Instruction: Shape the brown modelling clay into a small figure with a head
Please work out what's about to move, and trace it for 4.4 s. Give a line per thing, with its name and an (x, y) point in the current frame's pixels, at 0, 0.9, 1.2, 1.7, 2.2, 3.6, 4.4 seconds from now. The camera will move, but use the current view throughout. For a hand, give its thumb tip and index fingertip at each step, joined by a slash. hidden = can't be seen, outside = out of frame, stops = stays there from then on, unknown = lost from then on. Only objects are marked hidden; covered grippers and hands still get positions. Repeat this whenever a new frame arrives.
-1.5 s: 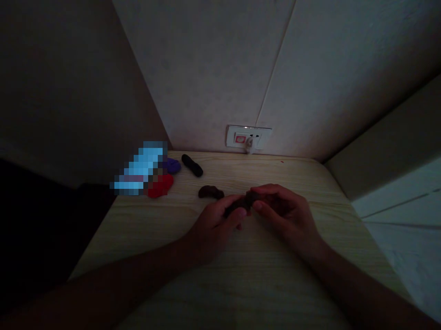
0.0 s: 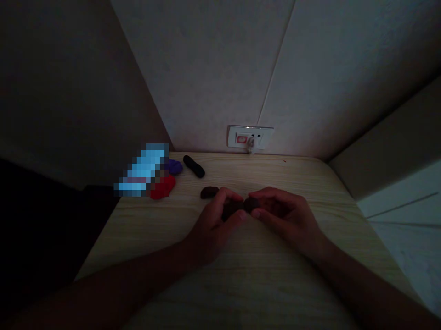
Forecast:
oblong brown clay body: (233, 208) (237, 209) (241, 212) (246, 226) (247, 221) (250, 214) (246, 212)
small brown clay ball: (251, 204) (251, 205) (253, 201) (254, 206) (255, 202) (257, 201) (261, 197)
left hand: (246, 210)/(242, 206) (239, 205)/(241, 206) (246, 210)/(244, 204) (254, 217)/(243, 201) (254, 217)/(245, 200) (259, 225)/(245, 201) (259, 227)/(246, 204)
right hand: (251, 214)/(251, 198) (253, 214)/(250, 195) (257, 208)/(250, 193) (261, 210)/(250, 195) (265, 203)/(256, 186) (262, 205)/(253, 191) (264, 201)/(261, 190)

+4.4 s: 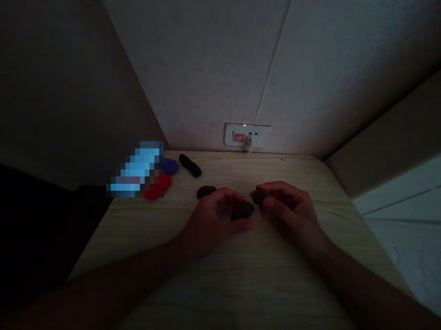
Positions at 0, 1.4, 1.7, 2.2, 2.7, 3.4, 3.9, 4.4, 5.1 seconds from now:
small brown clay ball: (258, 196) (254, 197) (253, 199) stops
left hand: (256, 227)/(243, 203) (253, 213)/(250, 204) (251, 210)/(254, 211) stops
right hand: (261, 200)/(259, 189) (260, 201)/(251, 189) (257, 202)/(250, 192) (255, 203)/(251, 193) (255, 203)/(250, 194) (254, 204)/(249, 195) stops

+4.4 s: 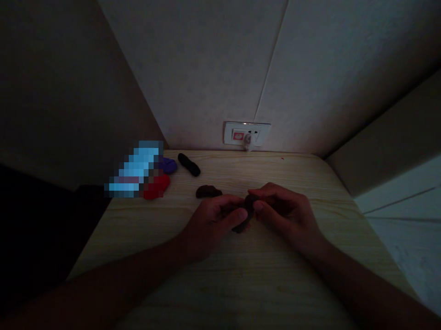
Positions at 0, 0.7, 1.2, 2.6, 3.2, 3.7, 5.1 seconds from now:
oblong brown clay body: (243, 219) (243, 218) (242, 218) (232, 219) stops
small brown clay ball: (250, 202) (250, 202) (251, 200) (249, 207) (251, 215) stops
left hand: (252, 210)/(252, 212) (251, 209)/(252, 211) (248, 204)/(253, 213) (238, 200)/(243, 219) (241, 205)/(237, 206) (242, 208)/(239, 208) (239, 205)/(235, 213)
right hand: (253, 205)/(248, 195) (252, 206)/(248, 195) (260, 201)/(250, 189) (247, 219)/(244, 195) (245, 228)/(242, 209) (245, 230)/(240, 215) (243, 229)/(239, 211)

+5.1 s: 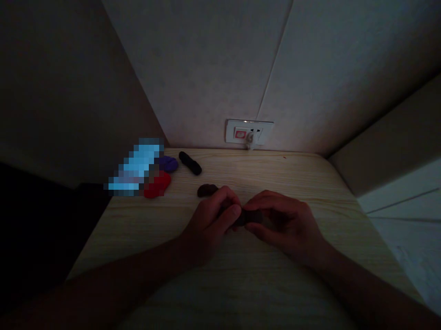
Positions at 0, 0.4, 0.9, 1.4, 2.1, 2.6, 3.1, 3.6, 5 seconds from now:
oblong brown clay body: (236, 217) (234, 216) (231, 218) (233, 212) (234, 208) (234, 208) (232, 214) (230, 219) (232, 211)
small brown clay ball: (253, 216) (252, 211) (250, 217) (252, 209) (254, 205) (252, 205) (251, 210) (249, 216) (247, 202)
left hand: (242, 204)/(238, 212) (241, 199)/(236, 210) (240, 196)/(235, 209) (241, 200)/(239, 208) (244, 210)/(241, 204) (242, 202)/(240, 206) (241, 196)/(237, 212) (242, 197)/(237, 216) (239, 191)/(235, 206)
right hand: (246, 228)/(242, 210) (248, 226)/(246, 203) (246, 230)/(241, 213) (249, 215)/(246, 201) (251, 214)/(248, 196) (252, 215)/(250, 196) (251, 228)/(252, 200) (251, 234)/(251, 207) (250, 214)/(246, 205)

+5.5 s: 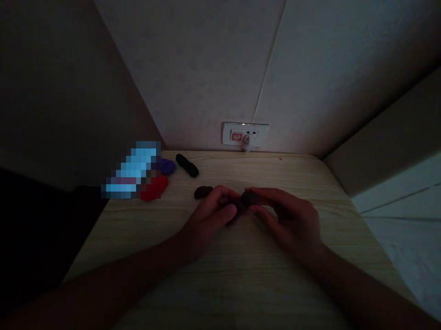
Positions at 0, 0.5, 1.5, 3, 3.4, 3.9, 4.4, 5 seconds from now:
oblong brown clay body: (234, 210) (238, 208) (240, 204) (244, 209) (247, 207) (245, 208) (246, 212) (243, 215)
small brown clay ball: (249, 198) (250, 198) (238, 184) (246, 193) (254, 187) (252, 194) (252, 197) (246, 196)
left hand: (239, 205)/(240, 203) (245, 206)/(243, 202) (240, 200)/(235, 188) (255, 231)/(245, 202) (249, 212)/(249, 190) (253, 224)/(244, 197) (254, 224)/(240, 203) (247, 208)/(242, 203)
right hand: (250, 210)/(249, 193) (253, 210)/(251, 193) (239, 223)/(245, 193) (245, 210)/(246, 218) (254, 202)/(251, 224) (245, 210)/(242, 215) (245, 208)/(244, 222) (245, 210)/(236, 217)

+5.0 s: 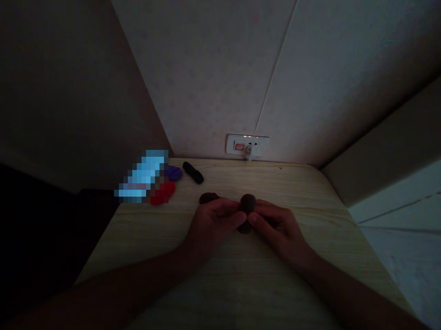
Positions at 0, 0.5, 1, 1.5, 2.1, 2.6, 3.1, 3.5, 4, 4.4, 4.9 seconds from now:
left hand: (249, 214)/(245, 210) (249, 216)/(246, 213) (247, 216)/(246, 213) (246, 212)/(244, 210) (252, 223)/(248, 212) (246, 212)/(244, 209) (249, 216)/(246, 211) (249, 215)/(246, 205) (251, 220)/(246, 206) (254, 230)/(248, 209) (245, 210)/(244, 203)
right hand: (247, 216)/(239, 222) (246, 217)/(241, 226) (246, 217)/(242, 228) (248, 214)/(243, 229) (246, 216)/(246, 227) (250, 213)/(253, 235) (245, 218)/(242, 224) (246, 216)/(241, 221) (248, 213)/(246, 225) (243, 220)/(247, 223) (248, 217)/(243, 226)

